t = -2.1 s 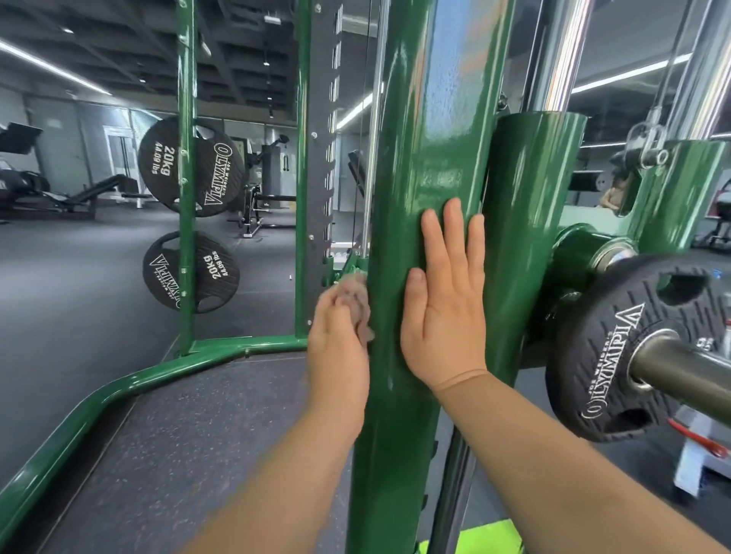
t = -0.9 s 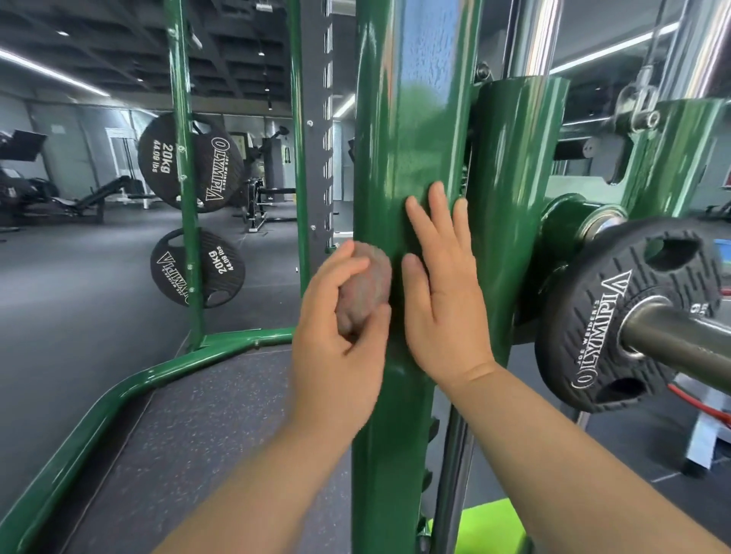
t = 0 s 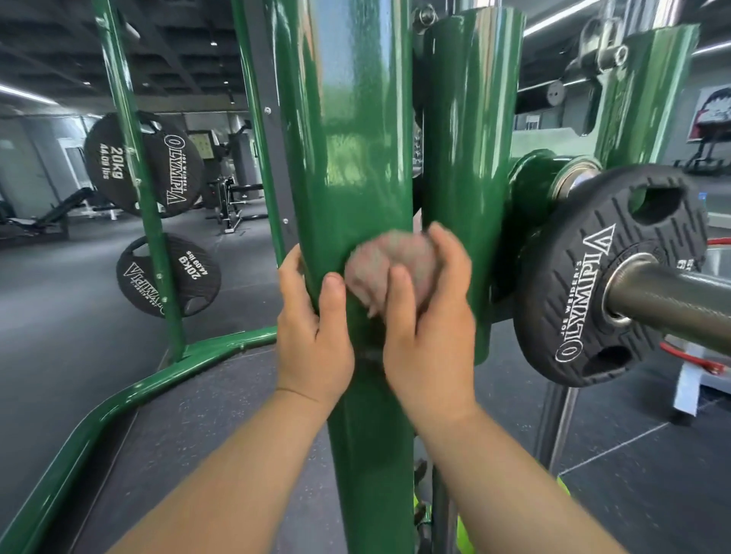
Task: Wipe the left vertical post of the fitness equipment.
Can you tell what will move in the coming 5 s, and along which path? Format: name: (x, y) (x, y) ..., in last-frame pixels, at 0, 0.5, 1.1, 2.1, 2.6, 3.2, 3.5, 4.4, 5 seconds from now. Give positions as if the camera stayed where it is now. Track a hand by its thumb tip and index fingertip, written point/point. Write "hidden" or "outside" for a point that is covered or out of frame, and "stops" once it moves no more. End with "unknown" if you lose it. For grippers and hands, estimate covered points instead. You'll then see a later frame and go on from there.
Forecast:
pinkish-gray cleaning cloth: (389, 268) (381, 336) (420, 334) (425, 403) (422, 391) (413, 463) (430, 406) (379, 443) (321, 414)
left hand: (334, 275)/(320, 242) (316, 331)/(323, 325) (315, 353)/(313, 341) (313, 363)/(313, 352) (316, 374)/(316, 360) (317, 415)/(332, 391) (316, 415)/(327, 390) (325, 435)/(351, 422) (311, 423)/(325, 430)
right hand: (400, 269)/(424, 224) (380, 345)/(410, 290) (422, 347)/(443, 308) (431, 391)/(401, 387) (432, 365)/(396, 364) (413, 424)/(390, 438) (428, 408)/(409, 389) (381, 490)/(362, 440) (402, 443)/(412, 416)

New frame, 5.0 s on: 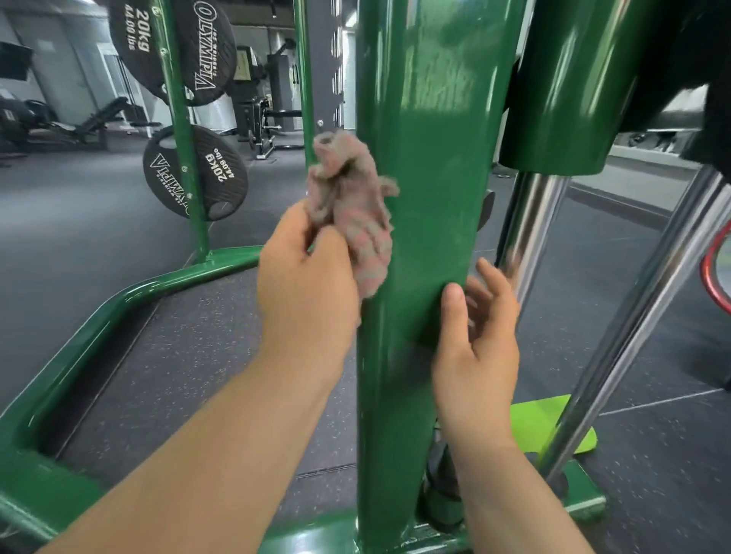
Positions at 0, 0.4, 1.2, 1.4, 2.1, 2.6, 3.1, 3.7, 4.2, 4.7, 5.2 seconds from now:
pinkish-gray cleaning cloth: (352, 211) (347, 311) (347, 363) (347, 430) (350, 359) (360, 379) (386, 416) (502, 481) (450, 400) (432, 438) (432, 469)
left hand: (338, 225)/(357, 231) (354, 280)/(378, 278) (356, 261)/(409, 299) (355, 326)/(400, 365) (345, 326)/(366, 332) (375, 400)/(361, 344) (387, 429)/(422, 426) (455, 443)/(489, 438) (342, 322)/(372, 321) (343, 348)/(373, 348) (345, 355)/(372, 356)
right hand: (451, 286)/(468, 259) (443, 299)/(437, 282) (440, 303)/(444, 281) unknown

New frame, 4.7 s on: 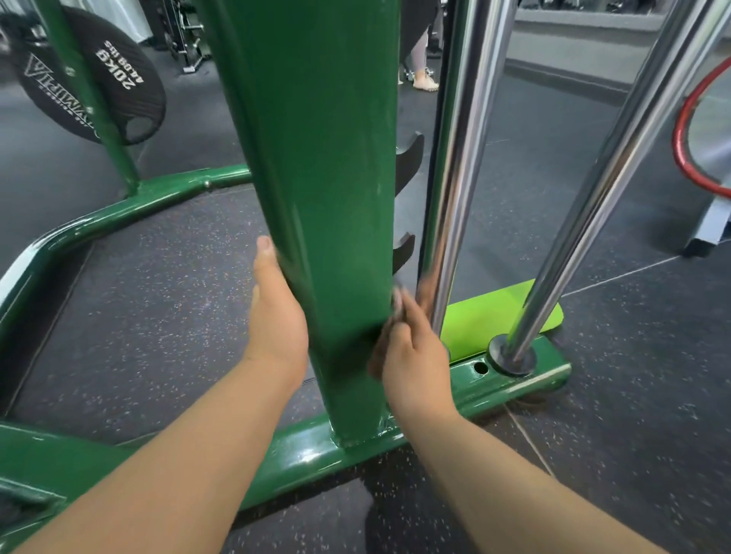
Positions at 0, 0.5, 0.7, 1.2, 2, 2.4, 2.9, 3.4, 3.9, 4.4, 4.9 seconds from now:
pinkish-gray cleaning cloth: (388, 326) (392, 358) (389, 335) (377, 320) (389, 261) (394, 348) (383, 377) (372, 399) (358, 451) (386, 423) (369, 430)
left hand: (261, 233)/(308, 235) (267, 243)/(309, 245) (265, 235)/(301, 248) (271, 242)/(326, 251) (274, 241)/(339, 244) (271, 243)/(338, 238) (288, 329)/(335, 325) (302, 337)/(326, 320) (302, 340)/(328, 327) (373, 436)/(373, 427) (317, 438)/(324, 432)
right hand: (401, 323)/(391, 277) (379, 354)/(381, 324) (388, 295)/(378, 290) (374, 316)/(390, 292) (382, 281)/(392, 240) (394, 339)/(388, 315) (383, 384)/(368, 340) (369, 402)/(382, 383) (364, 429)/(378, 416) (391, 421)/(383, 392) (380, 422)/(377, 411)

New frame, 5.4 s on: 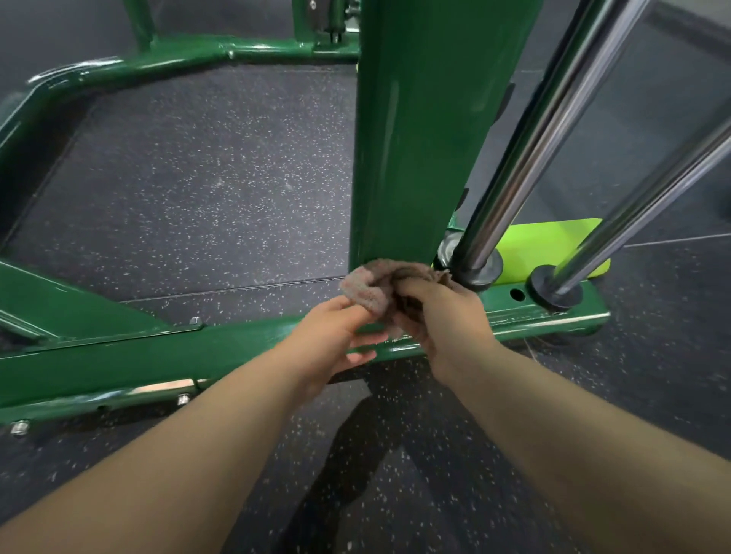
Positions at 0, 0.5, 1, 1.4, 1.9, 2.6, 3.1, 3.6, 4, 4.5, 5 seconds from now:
pinkish-gray cleaning cloth: (383, 286) (364, 347) (373, 316) (343, 266) (343, 237) (348, 328) (403, 345) (357, 348) (419, 326) (431, 370) (395, 333)
left hand: (383, 308)/(387, 304) (335, 338)/(341, 335) (356, 321)/(364, 283) (328, 217)/(358, 245) (331, 179)/(381, 199) (335, 332)/(358, 299) (340, 366)/(329, 326) (291, 383)/(311, 329) (310, 387)/(310, 330) (325, 384)/(315, 330) (334, 321)/(364, 276)
right hand: (394, 289)/(394, 280) (382, 348)/(383, 344) (409, 307)/(398, 307) (426, 296)/(417, 295) (423, 292)/(415, 300) (419, 323)/(412, 321) (402, 341)/(409, 334) (361, 339)/(363, 338) (417, 314)/(414, 315) (433, 346)/(432, 358) (404, 312)/(397, 319)

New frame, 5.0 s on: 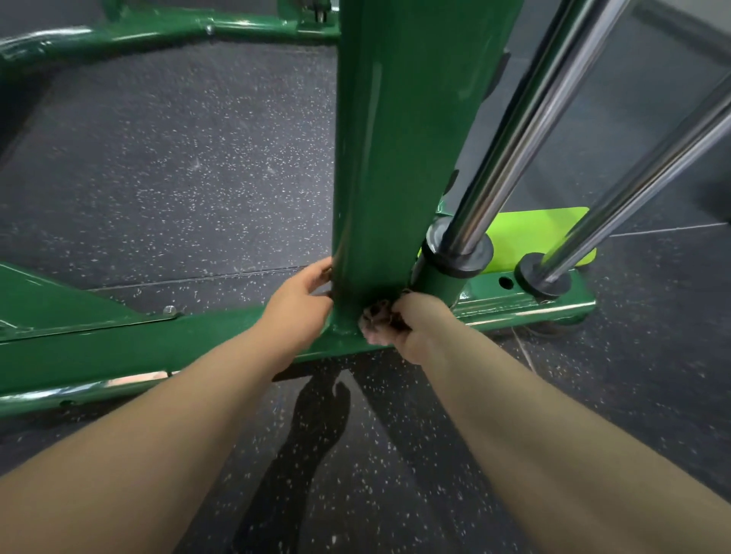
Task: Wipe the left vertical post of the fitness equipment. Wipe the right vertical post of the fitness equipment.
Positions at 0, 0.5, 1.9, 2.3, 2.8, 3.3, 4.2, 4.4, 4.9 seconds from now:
pinkish-gray cleaning cloth: (382, 322) (361, 315) hidden hidden hidden hidden hidden hidden hidden
left hand: (317, 309)/(349, 262) (298, 319)/(333, 287) unknown
right hand: (392, 300)/(385, 307) (377, 310)/(364, 300) unknown

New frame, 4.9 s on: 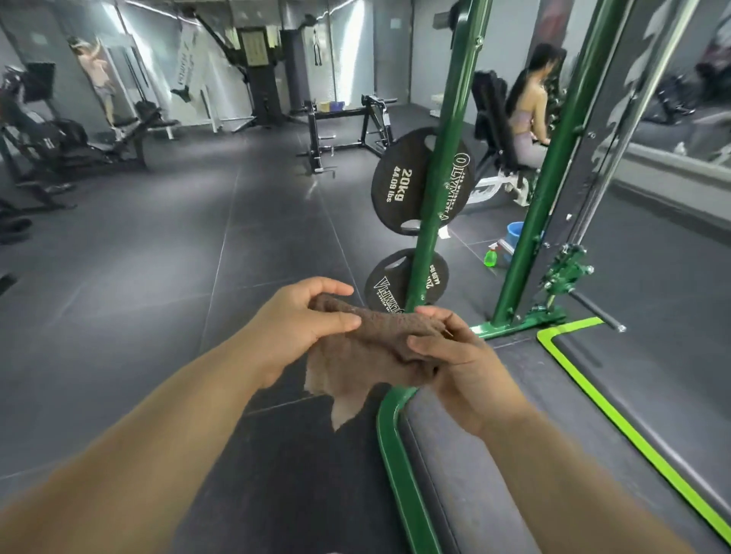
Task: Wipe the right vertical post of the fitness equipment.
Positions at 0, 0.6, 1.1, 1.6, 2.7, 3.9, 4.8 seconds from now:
pinkish-gray cleaning cloth: (368, 354) (493, 232) (623, 213) (703, 178) outside (714, 135) (714, 51)
left hand: (360, 321)/(359, 291) (500, 202)/(526, 168) (612, 195)/(621, 183) (689, 171)/(704, 160) outside (695, 129)/(698, 136) (708, 33)/(715, 26)
right hand: (403, 354)/(410, 317) (512, 232)/(498, 229) (627, 210)/(637, 204) (709, 185)/(720, 172) outside (722, 125)/(723, 127) (713, 49)/(718, 43)

